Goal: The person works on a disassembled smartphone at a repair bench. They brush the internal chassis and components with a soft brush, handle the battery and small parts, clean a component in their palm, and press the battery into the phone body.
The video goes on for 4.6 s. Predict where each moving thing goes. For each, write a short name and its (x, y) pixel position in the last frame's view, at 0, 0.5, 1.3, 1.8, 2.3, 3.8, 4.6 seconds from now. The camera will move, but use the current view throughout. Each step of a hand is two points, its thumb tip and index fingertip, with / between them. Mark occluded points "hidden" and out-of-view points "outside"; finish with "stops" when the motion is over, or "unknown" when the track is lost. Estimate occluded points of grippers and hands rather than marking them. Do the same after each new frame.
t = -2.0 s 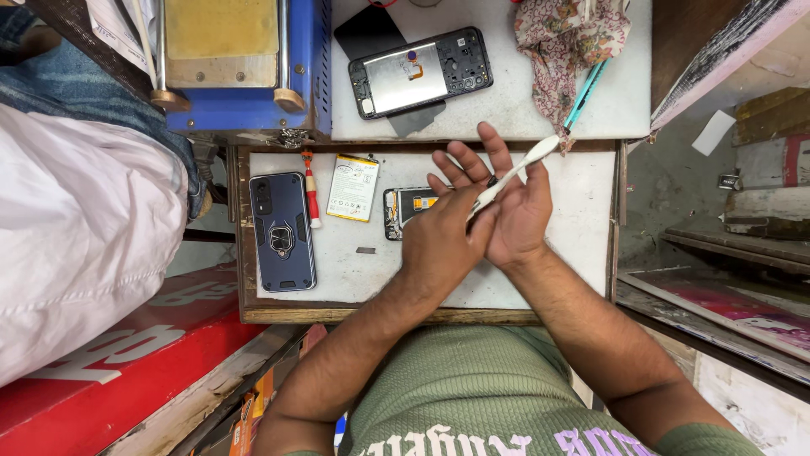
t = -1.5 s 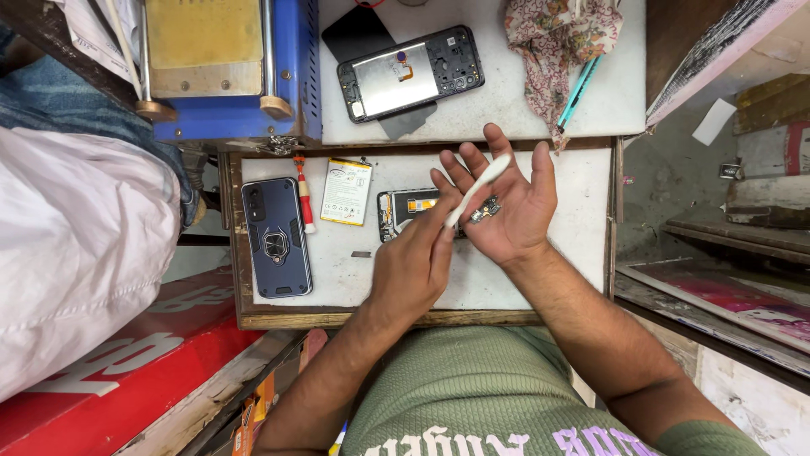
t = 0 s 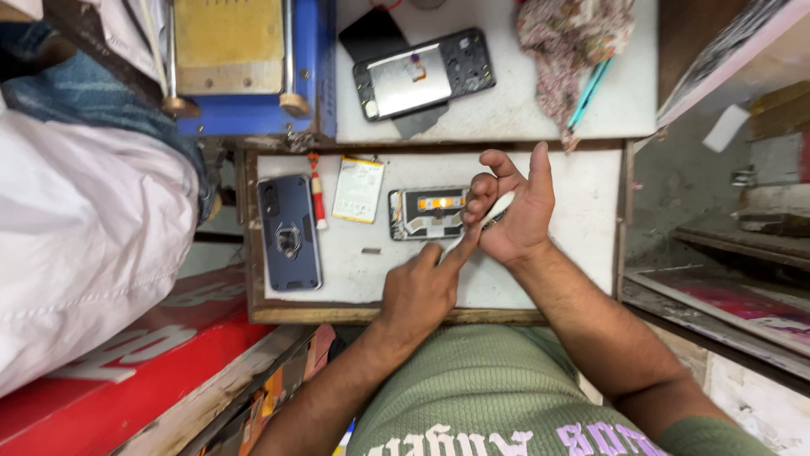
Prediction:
white toothbrush: (478, 229) (468, 233) (463, 242) (471, 244) (474, 222) (463, 209) (472, 229)
small black circuit board: (495, 220) (498, 217) (506, 210) (511, 206) (499, 213) (501, 197) hidden
left hand: (449, 273)/(473, 235) (452, 272)/(473, 234) (454, 275)/(476, 233) (448, 279)/(471, 239) (458, 261)/(480, 222) (448, 242)/(459, 202) (455, 267)/(478, 227)
right hand: (555, 148)/(498, 157) (554, 147)/(495, 158) (561, 147)/(503, 157) (567, 143)/(511, 150) (557, 140)/(505, 148) (567, 139)/(508, 140) (560, 142)/(501, 154)

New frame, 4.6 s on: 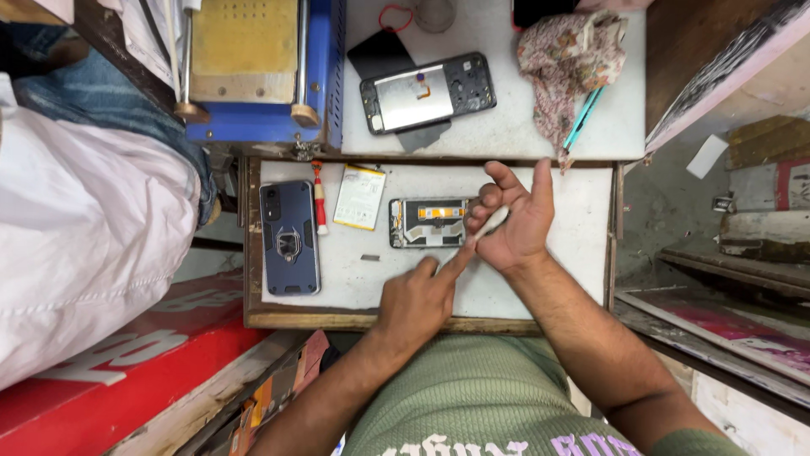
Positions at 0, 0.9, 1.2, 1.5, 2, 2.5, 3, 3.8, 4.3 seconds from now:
white toothbrush: (471, 241) (463, 255) (461, 256) (461, 255) (470, 242) (482, 267) (582, 226) (582, 226) (577, 266)
small black circuit board: hidden (500, 217) (501, 217) (507, 215) (491, 232) (527, 211) (513, 218) (339, 250) (370, 235)
left hand: (449, 279)/(473, 241) (446, 281)/(472, 245) (446, 283)/(471, 245) (446, 284)/(470, 246) (453, 277)/(472, 242) (460, 296)/(468, 256) (479, 266)/(474, 243) (351, 250)/(345, 243) (372, 236)/(370, 216)
right hand: (553, 162)/(497, 171) (549, 164)/(490, 173) (552, 164)/(493, 173) (556, 161)/(498, 171) (539, 168)/(489, 185) (603, 162)/(546, 157) (578, 168)/(524, 160) (529, 192)/(509, 196) (586, 248)/(600, 222)

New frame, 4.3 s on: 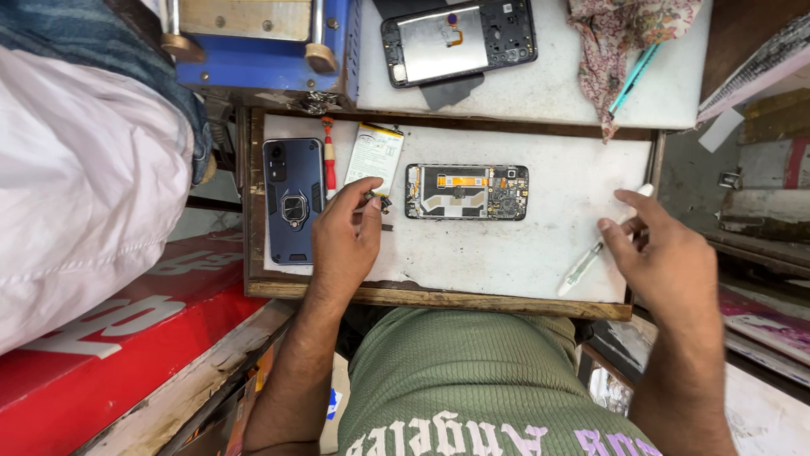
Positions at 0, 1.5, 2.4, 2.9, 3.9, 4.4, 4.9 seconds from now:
white toothbrush: (602, 242) (581, 202) stops
small black circuit board: (377, 200) (410, 204) (422, 198) (429, 213) stops
open phone chassis with orange strip: (467, 193) (484, 190) stops
left hand: (380, 202)/(377, 180) (410, 205)/(408, 188) (426, 205)/(423, 184) (429, 223)/(425, 195) (418, 222)/(422, 196) (426, 221)/(425, 200) (426, 228)/(425, 209)
right hand: (605, 222)/(621, 196) (438, 238)/(439, 224) (448, 245)/(444, 237) (453, 233)/(446, 218) (448, 239)/(437, 221) (447, 242)/(437, 222) (470, 231)/(454, 222)

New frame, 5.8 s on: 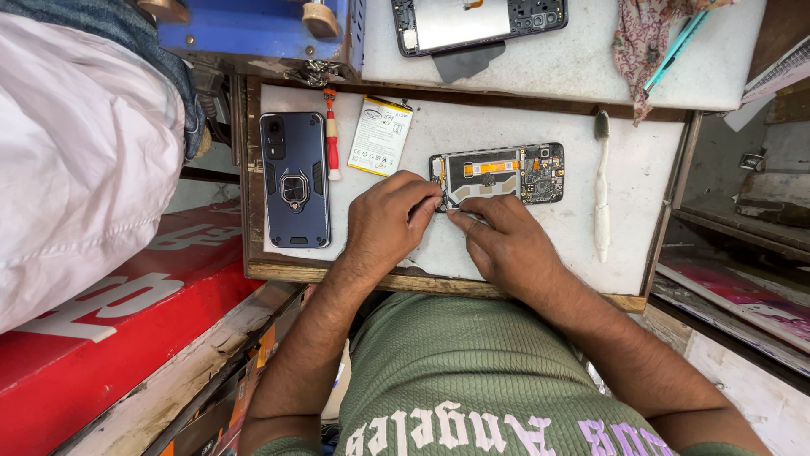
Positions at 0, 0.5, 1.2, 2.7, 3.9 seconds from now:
right hand: (473, 240)/(452, 214) (470, 236)/(451, 207) (458, 234)/(448, 201) (459, 237)/(451, 201) (474, 229)/(462, 201)

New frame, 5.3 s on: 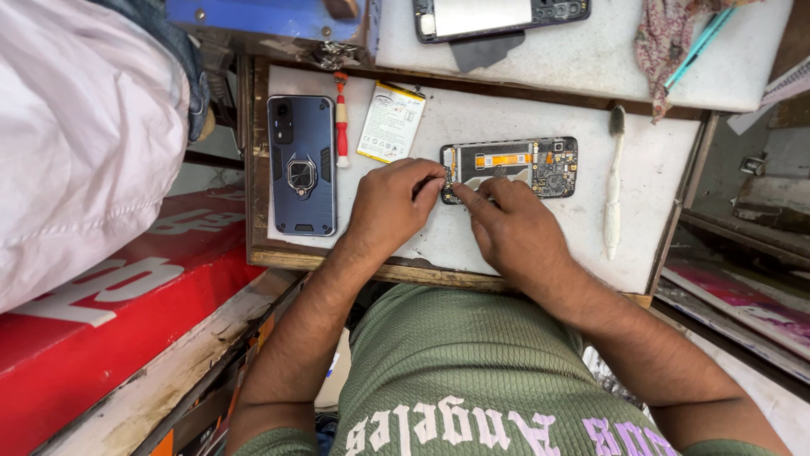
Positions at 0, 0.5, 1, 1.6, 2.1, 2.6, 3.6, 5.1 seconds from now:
right hand: (477, 217)/(457, 187) (472, 203)/(464, 181) (462, 196)/(464, 183) (464, 182)/(475, 173) (466, 182)/(475, 174) (463, 198)/(475, 180) (466, 186)/(475, 174) (474, 183)/(479, 178)

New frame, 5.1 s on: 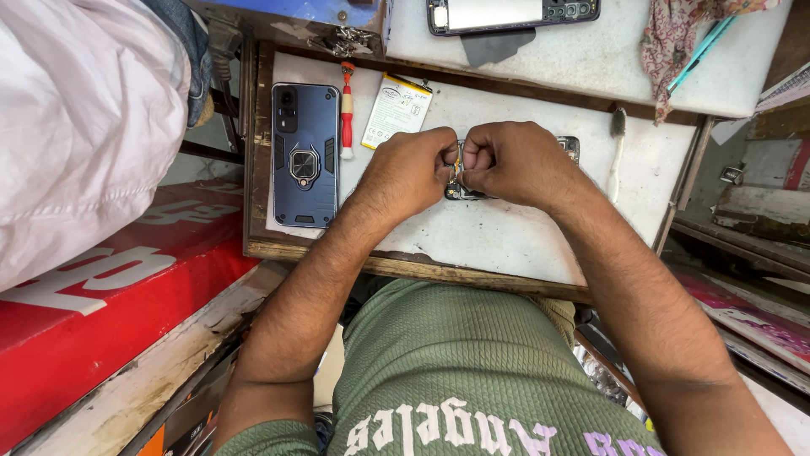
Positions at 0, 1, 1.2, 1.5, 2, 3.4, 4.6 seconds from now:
left hand: (446, 170)/(444, 164) (446, 186)/(450, 172) (448, 185)/(451, 168) (447, 181)/(450, 167) (452, 182)/(447, 171) (448, 171)/(444, 166) (414, 173)/(408, 166)
right hand: (472, 181)/(478, 176) (467, 218)/(459, 187) (465, 219)/(459, 187) (475, 222)/(464, 193) (472, 229)/(461, 195) (477, 209)/(462, 185) (569, 213)/(560, 199)

